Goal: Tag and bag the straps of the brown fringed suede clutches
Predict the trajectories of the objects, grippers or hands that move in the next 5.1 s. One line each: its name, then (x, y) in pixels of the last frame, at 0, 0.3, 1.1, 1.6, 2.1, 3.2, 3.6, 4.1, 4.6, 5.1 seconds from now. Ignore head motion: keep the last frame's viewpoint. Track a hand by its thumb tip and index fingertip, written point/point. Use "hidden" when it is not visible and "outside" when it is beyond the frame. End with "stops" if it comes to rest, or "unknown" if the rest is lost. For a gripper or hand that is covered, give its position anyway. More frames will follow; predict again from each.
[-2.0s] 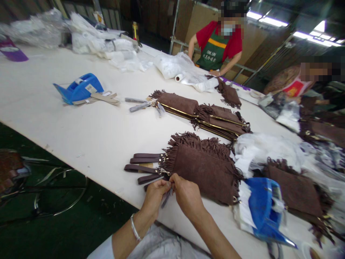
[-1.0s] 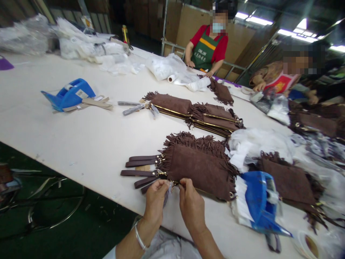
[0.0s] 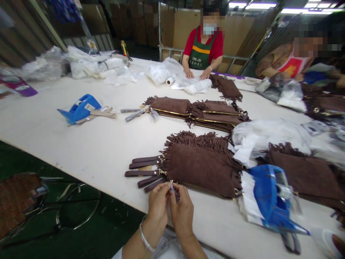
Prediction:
zipper pull in small clear sleeve: (172, 191) (171, 196) (172, 196) (172, 200) (175, 203) (172, 196) (174, 189) stops
brown clutch wrist strap: (148, 181) (148, 181) (148, 181) (148, 181) (148, 181) (148, 181) (150, 181) (152, 188) (154, 197) (157, 207)
left hand: (171, 185)/(170, 185) (172, 186)/(170, 183) (174, 187)/(171, 185) (174, 189)/(174, 188) (176, 186)/(175, 189) (183, 186)/(181, 186) (155, 183)/(157, 175) unknown
right hand: (174, 192)/(171, 187) (176, 192)/(173, 186) (177, 192)/(173, 187) (177, 192)/(178, 190) (176, 192)/(179, 192) (203, 181)/(207, 176) (201, 177)/(203, 174) (205, 179)/(207, 174) (249, 202)/(255, 206) (260, 206)/(260, 211)

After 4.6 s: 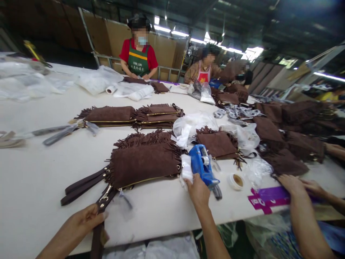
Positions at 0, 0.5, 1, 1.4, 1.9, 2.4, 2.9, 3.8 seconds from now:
brown clutch wrist strap: (95, 222) (98, 230) (97, 224) stops
long clear plastic sleeve: hidden hidden hidden hidden hidden hidden (179, 139) (187, 142)
right hand: (189, 178)/(194, 179) (195, 178)/(197, 181) (200, 178)/(200, 176) (202, 184)/(198, 177) (201, 181)/(197, 179) (190, 150)/(187, 144) (186, 143)/(186, 144) (188, 139)/(190, 145)

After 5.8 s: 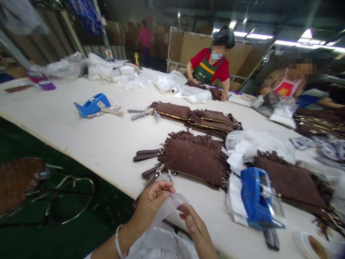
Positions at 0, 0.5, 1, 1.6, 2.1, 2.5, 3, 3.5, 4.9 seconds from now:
brown clutch wrist strap: (146, 189) (146, 189) (146, 189) (146, 190) (149, 189) (152, 191) stops
long clear plastic sleeve: (170, 206) (149, 212) (128, 224) (116, 221) (121, 215) (125, 217) (126, 219) (132, 215) (136, 213)
left hand: (168, 192)/(172, 187) (147, 222)/(141, 221) (128, 227)/(125, 226) (120, 213)/(119, 219) (124, 210)/(129, 209) (128, 217)/(130, 215) (131, 218)/(125, 219) (136, 216)/(129, 217) (136, 215)/(133, 218)
right hand: (186, 214)/(175, 207) (157, 203)/(162, 211) (136, 212)/(140, 221) (139, 189)/(142, 195) (142, 191)/(147, 190) (147, 190)/(155, 184) (148, 191)/(156, 187) (147, 191)/(151, 194) (147, 191)/(152, 196)

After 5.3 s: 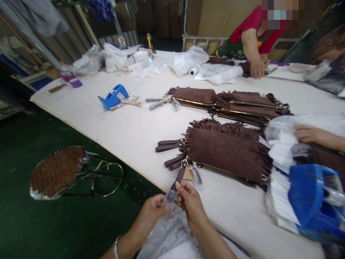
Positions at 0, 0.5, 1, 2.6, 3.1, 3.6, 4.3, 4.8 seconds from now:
brown clutch wrist strap: (177, 183) (176, 176) (173, 176) (174, 180) (175, 179) (175, 179) (174, 170) (178, 173)
long clear plastic sleeve: (169, 203) (171, 193) (166, 191) (167, 193) (170, 188) (174, 183) (176, 170) (180, 171)
kraft paper hang tag: (188, 174) (188, 174) (185, 174) (172, 151) stops
left hand: (173, 205)/(173, 204) (175, 185)/(174, 192) (169, 182)/(170, 190) (172, 192)/(170, 201) unknown
right hand: (177, 183)/(179, 191) (179, 182)/(178, 187) (192, 180)/(187, 178) (183, 141)/(182, 139) unknown

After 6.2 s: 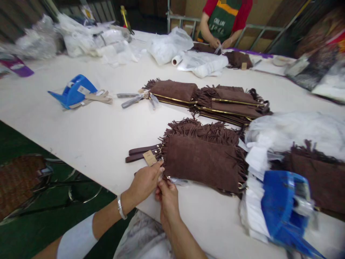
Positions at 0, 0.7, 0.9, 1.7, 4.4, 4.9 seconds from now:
brown clutch wrist strap: (157, 187) (146, 204) (146, 203) (147, 203) hidden hidden
long clear plastic sleeve: (158, 184) (146, 204) (146, 203) (147, 203) hidden hidden
left hand: (164, 168)/(164, 162) (156, 179)/(156, 180) (155, 179)/(156, 180) (154, 186)/(158, 180) unknown
right hand: (162, 178)/(161, 182) (162, 180)/(161, 180) (160, 187)/(163, 184) (159, 181)/(162, 180) (336, 258)/outside outside

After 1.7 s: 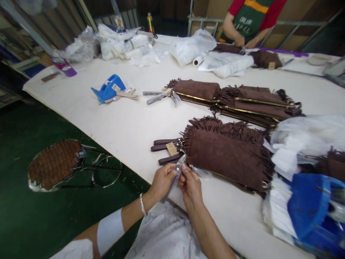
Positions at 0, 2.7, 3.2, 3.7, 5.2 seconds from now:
brown clutch wrist strap: (171, 186) hidden hidden (174, 183) (168, 194)
long clear plastic sleeve: (171, 186) hidden hidden (174, 183) (168, 194)
piece of clear tape: hidden hidden outside outside (180, 168)
right hand: (183, 167)/(183, 168) outside outside outside (184, 173)/(181, 164)

